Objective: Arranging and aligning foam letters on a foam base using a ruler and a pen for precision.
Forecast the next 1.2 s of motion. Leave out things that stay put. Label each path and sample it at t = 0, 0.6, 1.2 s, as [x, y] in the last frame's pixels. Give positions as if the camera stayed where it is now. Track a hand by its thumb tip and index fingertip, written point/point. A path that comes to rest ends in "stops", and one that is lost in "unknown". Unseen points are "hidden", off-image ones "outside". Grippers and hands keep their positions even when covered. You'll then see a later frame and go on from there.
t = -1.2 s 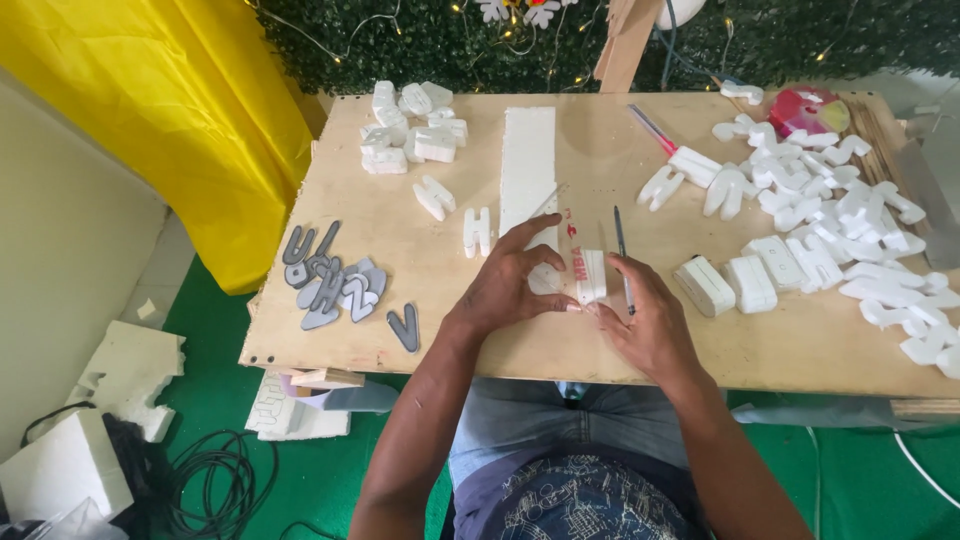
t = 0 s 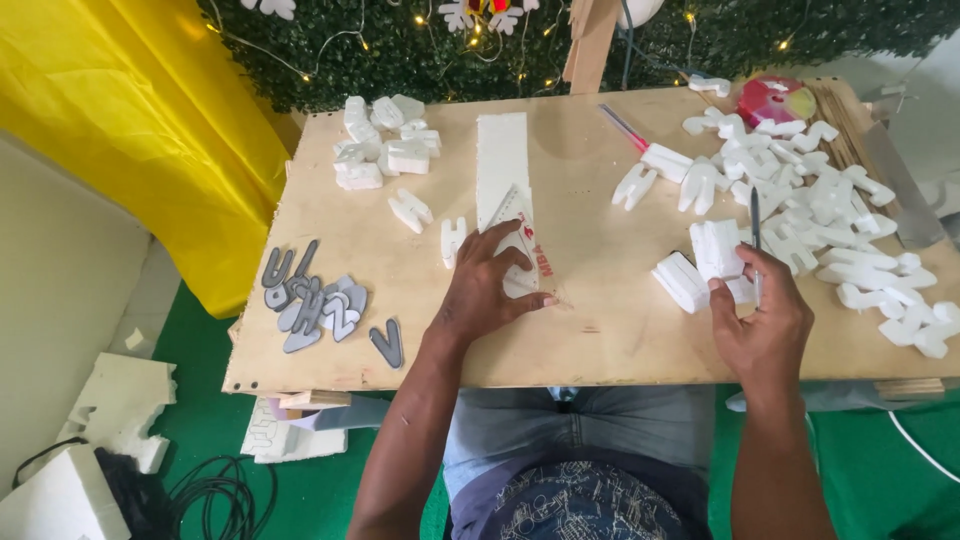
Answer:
white foam letter block: [717, 247] [737, 248] [738, 206]
dark pen: [756, 243] [781, 246] [774, 198]
right hand: [719, 282]/[742, 251] [741, 281]/[764, 251] [733, 232]/[758, 201]

